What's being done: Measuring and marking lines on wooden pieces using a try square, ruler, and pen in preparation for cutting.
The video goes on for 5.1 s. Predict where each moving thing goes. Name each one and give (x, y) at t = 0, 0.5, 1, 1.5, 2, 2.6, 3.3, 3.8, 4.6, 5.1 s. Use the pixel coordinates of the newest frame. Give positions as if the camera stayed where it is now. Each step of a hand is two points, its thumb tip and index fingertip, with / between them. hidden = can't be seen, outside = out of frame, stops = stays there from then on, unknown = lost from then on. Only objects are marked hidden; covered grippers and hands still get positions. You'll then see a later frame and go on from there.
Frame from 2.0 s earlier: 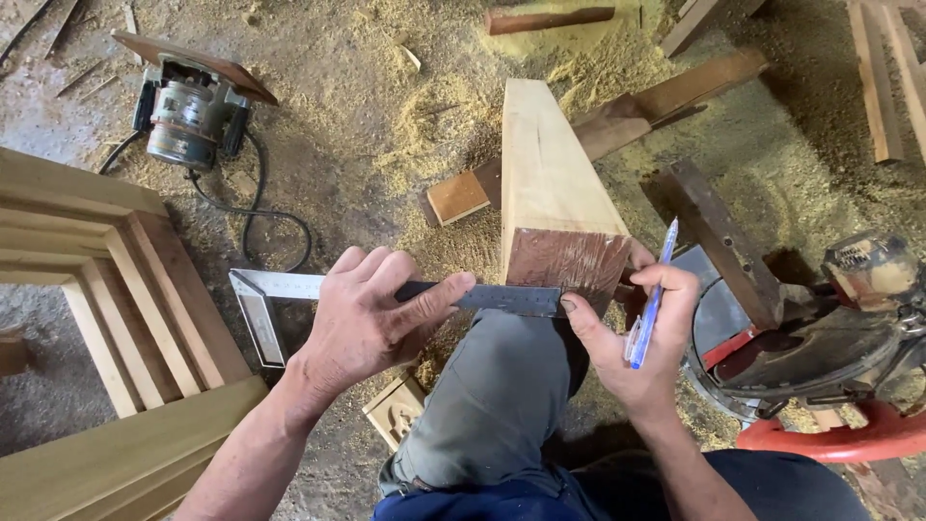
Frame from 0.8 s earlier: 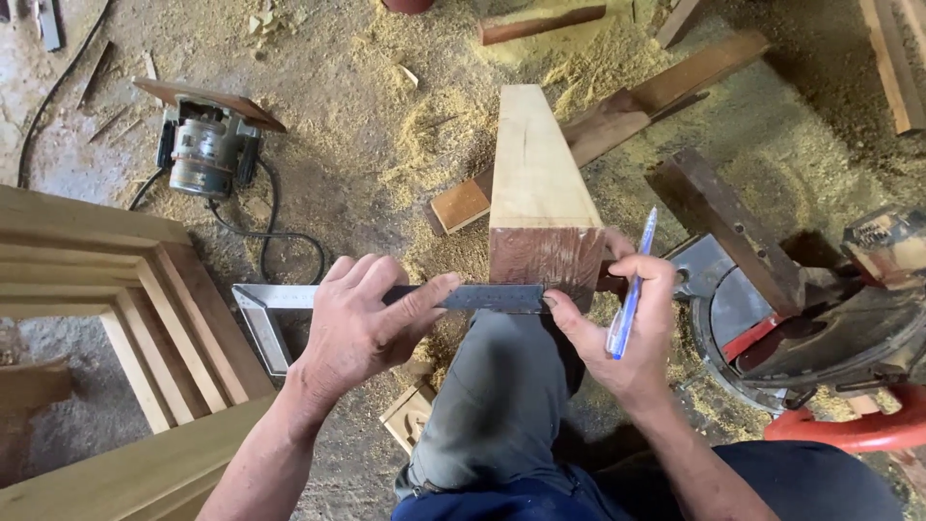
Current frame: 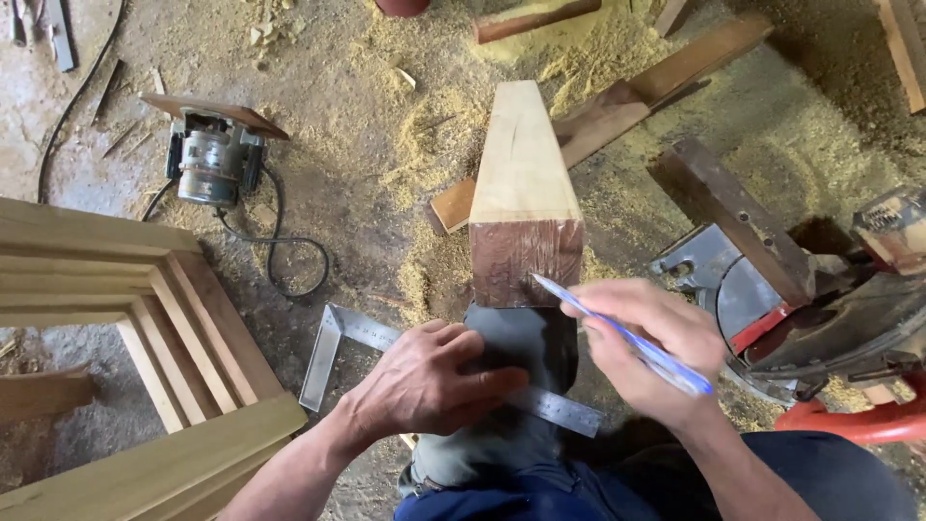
metal try square: (434, 359) (433, 357) (434, 355) (439, 357) (420, 349) (495, 384) (495, 363) (482, 333) (372, 301) (363, 314)
blue ballpoint pen: (622, 334) (601, 343) (602, 344) (604, 345) (690, 315) (705, 380) (726, 353) (764, 328) (724, 309) (670, 305)
left hand: (509, 388)/(519, 377) (506, 389)/(520, 374) (504, 386)/(518, 373) (507, 387)/(523, 371) (493, 372)/(503, 346) (508, 384)/(527, 364) (471, 367)/(483, 345) (446, 346)/(434, 316) (373, 316)/(363, 314) (364, 338)/(353, 329)
right hand: (585, 315)/(579, 304) (562, 315)/(564, 312) (563, 316)/(566, 316) (564, 316)/(566, 315) (640, 308)/(638, 295) (638, 378)/(663, 379) (658, 349)/(688, 357) (697, 316)/(730, 327) (677, 289)/(683, 255) (618, 298)/(631, 254)

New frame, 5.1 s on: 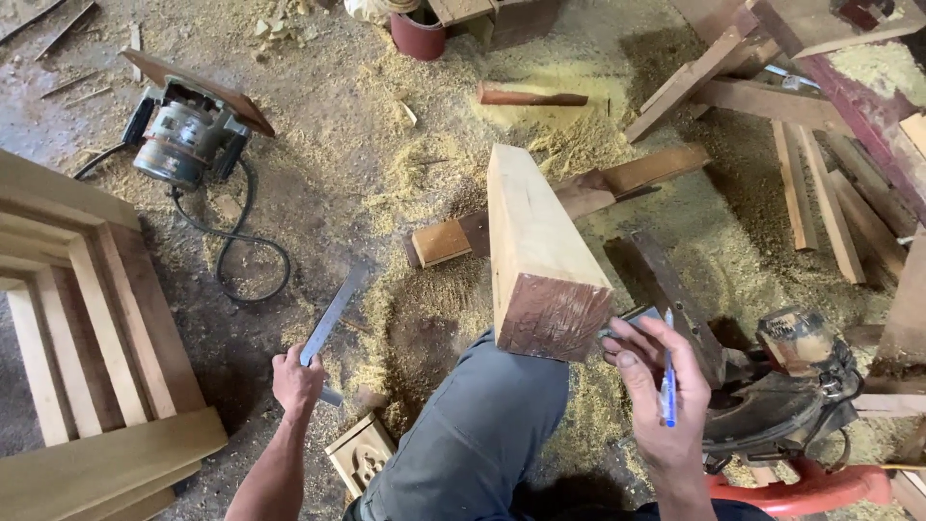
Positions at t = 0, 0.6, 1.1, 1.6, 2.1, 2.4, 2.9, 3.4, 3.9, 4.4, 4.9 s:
pale square wooden beam: (538, 243) (544, 245) (599, 258) (644, 284) (623, 296) (617, 288) (603, 265) (596, 258) (570, 252) (610, 246) (634, 253)
metal try square: (323, 330) (353, 338) (353, 338) (353, 338) (353, 338) (353, 338) (353, 338) (353, 338) (353, 338) (353, 338) hidden
blue ballpoint pen: (668, 370) (612, 364) (670, 364) (721, 391) (709, 403) (715, 411) (678, 412) (637, 364) (633, 326) (669, 335) (699, 343)
left hand: (316, 355)/(305, 344) (443, 299)/(436, 252) (588, 279)/(599, 239) (659, 326)/(690, 295) (612, 356)/(684, 319) (601, 350)/(668, 336) (614, 362)/(674, 356) (614, 356)/(678, 347) (553, 254)/(610, 254) (598, 251)/(649, 254) (609, 259)/(660, 258)
right hand: (625, 358)/(638, 322) (558, 364)/(606, 308) (638, 345)/(670, 312) (693, 379)/(733, 340) (700, 383)/(713, 361) (709, 378)/(706, 374) (685, 392)/(685, 395) (617, 360)/(655, 336) (611, 342)/(646, 308) (644, 342)/(676, 317) (672, 343)/(706, 330)

